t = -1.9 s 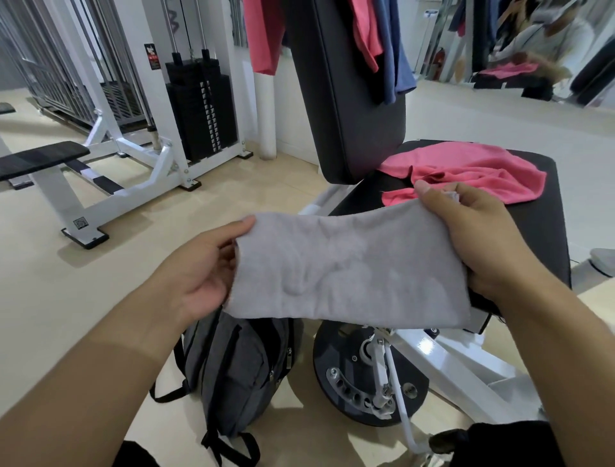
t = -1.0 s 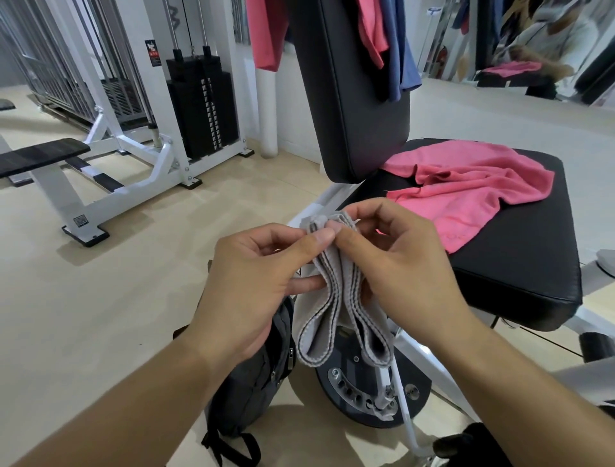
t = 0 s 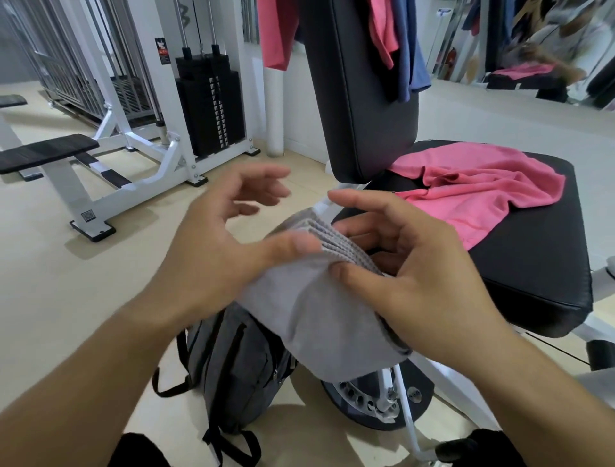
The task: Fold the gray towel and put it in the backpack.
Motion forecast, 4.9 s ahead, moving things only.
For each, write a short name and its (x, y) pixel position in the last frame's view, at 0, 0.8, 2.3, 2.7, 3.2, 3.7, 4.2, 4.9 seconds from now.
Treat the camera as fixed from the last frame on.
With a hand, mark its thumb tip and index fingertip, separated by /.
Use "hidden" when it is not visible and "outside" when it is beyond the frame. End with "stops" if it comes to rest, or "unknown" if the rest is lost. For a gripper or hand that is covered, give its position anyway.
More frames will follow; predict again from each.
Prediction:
gray towel: (317, 300) (341, 264) (353, 259) (349, 254) (357, 255) (359, 259) (343, 269) (340, 282)
left hand: (319, 241)/(300, 190) (320, 237)/(316, 234) (321, 252)/(321, 227) (315, 247)/(320, 225) (303, 256)/(327, 253) (335, 258)/(307, 260) (345, 292)/(335, 242) (343, 314)/(337, 281)
right hand: (340, 268)/(331, 201) (370, 233)/(366, 226) (383, 252)/(374, 231) (390, 251)/(378, 228) (411, 249)/(399, 251) (420, 249)/(399, 257) (345, 281)/(345, 240) (360, 273)/(366, 208)

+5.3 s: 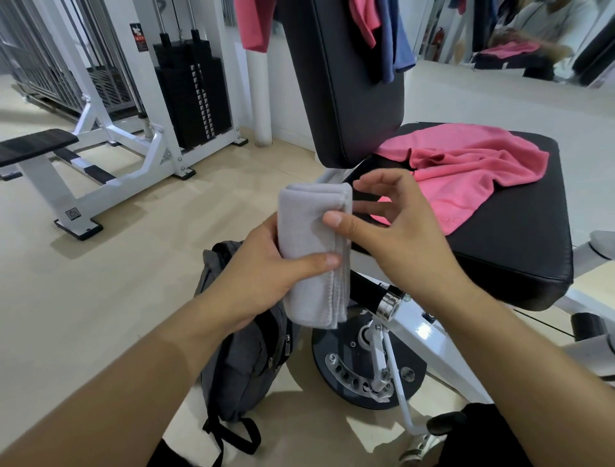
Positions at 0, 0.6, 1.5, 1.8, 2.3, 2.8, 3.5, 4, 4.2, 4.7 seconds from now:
gray towel: (314, 248) (308, 265) (279, 271) (275, 277) (241, 321) (260, 311) (248, 316) (252, 323) (258, 345) (248, 323)
dark gray backpack: (246, 349) (246, 349) (246, 349) (246, 349) (246, 349) (220, 339) (229, 335) (237, 338) (239, 340) (241, 341)
left hand: (340, 265)/(326, 223) (316, 222)/(308, 204) (275, 192)/(268, 227) (270, 190)/(252, 239) (219, 205)/(228, 249) (223, 266)/(218, 263) (210, 296)/(206, 299) (206, 351)/(207, 343) (212, 367)/(204, 358) (221, 335)/(214, 346)
right hand: (331, 221)/(355, 186) (316, 235)/(334, 203) (290, 260)/(291, 217) (280, 265)/(285, 214) (252, 304)/(242, 264) (268, 296)/(270, 277) (258, 300)/(250, 288) (261, 310)/(256, 300) (267, 330)/(260, 320) (261, 321)/(258, 298)

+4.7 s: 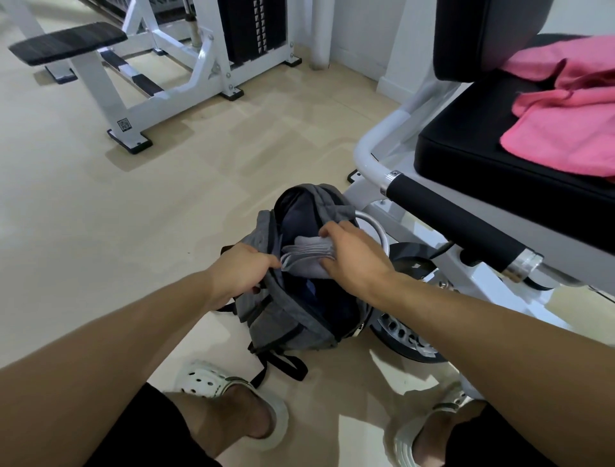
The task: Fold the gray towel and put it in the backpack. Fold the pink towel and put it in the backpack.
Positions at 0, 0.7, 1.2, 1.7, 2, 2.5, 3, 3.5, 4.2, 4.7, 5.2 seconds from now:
gray towel: (308, 257) (303, 277) (302, 283) (298, 274) (292, 264) hidden hidden hidden hidden hidden hidden
pink towel: (567, 104) (567, 104) (567, 104) (567, 104) (567, 104) (567, 104) (567, 104) (592, 113) (518, 134) (470, 138) (466, 139)
dark gray backpack: (300, 274) (302, 278) (303, 276) (304, 276) (300, 271) (286, 266) (348, 270) stops
left hand: (280, 265)/(271, 274) (284, 279)/(257, 277) (283, 277)/(257, 273) (284, 277)/(255, 276) (277, 267)/(252, 268) (287, 224)/(291, 230) (380, 140)/(391, 134) (499, 167)/(530, 124) (578, 218)/(514, 169) (539, 106)/(478, 148) (475, 20)/(444, 107)
right hand: (324, 257)/(321, 232) (319, 270)/(311, 250) (319, 280)/(322, 268) (315, 273)/(309, 262) (310, 274)/(309, 256) (332, 233)/(315, 211) (493, 133)/(484, 64) (525, 167)/(552, 151) (580, 200)/(557, 168) outside (456, 179)/(487, 171)

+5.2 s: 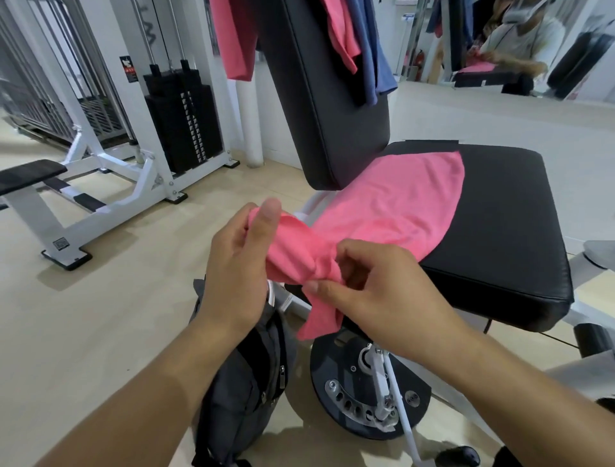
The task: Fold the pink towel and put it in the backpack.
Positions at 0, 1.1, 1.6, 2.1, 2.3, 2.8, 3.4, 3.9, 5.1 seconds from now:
pink towel: (363, 221) (354, 238) (352, 266) (342, 315) (340, 285) (317, 294) (330, 314) (321, 318) (341, 298)
left hand: (268, 199)/(294, 231) (339, 252)/(313, 257) (292, 217)/(289, 230) (312, 279)/(311, 298) (313, 271)/(293, 296) (278, 221)/(293, 245) (300, 263)/(307, 219) (297, 231)/(305, 271) (303, 275)/(290, 240)
right hand: (305, 285)/(328, 274) (356, 229)/(344, 229) (306, 311)/(362, 323) (324, 305)/(309, 287) (352, 246)/(352, 240) (312, 322)/(318, 308) (329, 272)/(340, 277) (326, 277)/(312, 275) (383, 211)/(388, 218)

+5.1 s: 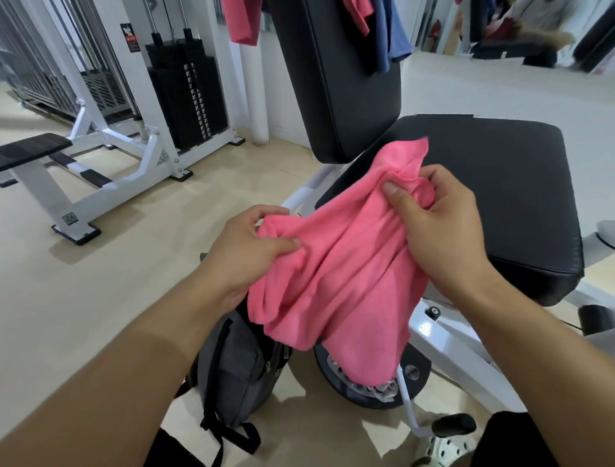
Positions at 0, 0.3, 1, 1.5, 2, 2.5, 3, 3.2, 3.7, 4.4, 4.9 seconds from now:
pink towel: (344, 270) (334, 272) (334, 298) (337, 291) (328, 292) (322, 291) (324, 293) (321, 294) (291, 306) (236, 336) (300, 285)
left hand: (307, 246)/(294, 211) (270, 207)/(263, 202) (322, 209)/(342, 221) (316, 211)/(335, 234) (325, 241)/(335, 231) (314, 234)/(324, 240) (311, 232)/(319, 257) (317, 238)/(304, 265) (248, 312)/(250, 301) (173, 289)/(135, 272) (173, 209)/(193, 224)
right hand: (390, 181)/(395, 189) (388, 203)/(392, 168) (335, 225)/(331, 221) (332, 221)/(335, 212) (322, 231)/(318, 217) (312, 237)/(309, 231) (312, 242)/(301, 234) (319, 220)/(315, 222) (317, 204)/(312, 214) (311, 202)/(302, 222) (386, 190)/(384, 210)

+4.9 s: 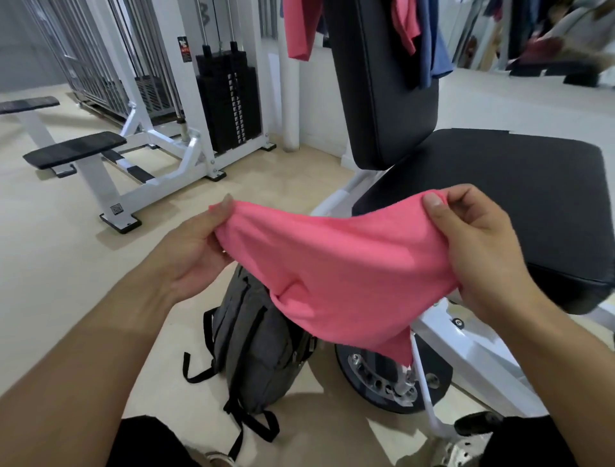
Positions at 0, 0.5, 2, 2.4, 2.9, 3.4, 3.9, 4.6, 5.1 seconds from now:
pink towel: (344, 272) (378, 316) (347, 330) (335, 273) (388, 308) (354, 348) (329, 313) (327, 313) (312, 290)
left hand: (240, 198)/(253, 213) (345, 237)/(353, 230) (349, 242)/(355, 250) (229, 185)/(240, 200) (333, 269)/(323, 229) (355, 281)/(341, 293) (360, 280)/(342, 289) (310, 278)/(259, 284) (271, 202)/(275, 225)
right hand: (427, 193)/(425, 209) (402, 250)/(399, 247) (345, 276)/(351, 276) (433, 203)/(432, 198) (385, 229)/(381, 221) (370, 254)/(362, 248) (370, 248)/(369, 264) (418, 214)/(415, 220) (378, 237)/(371, 243)

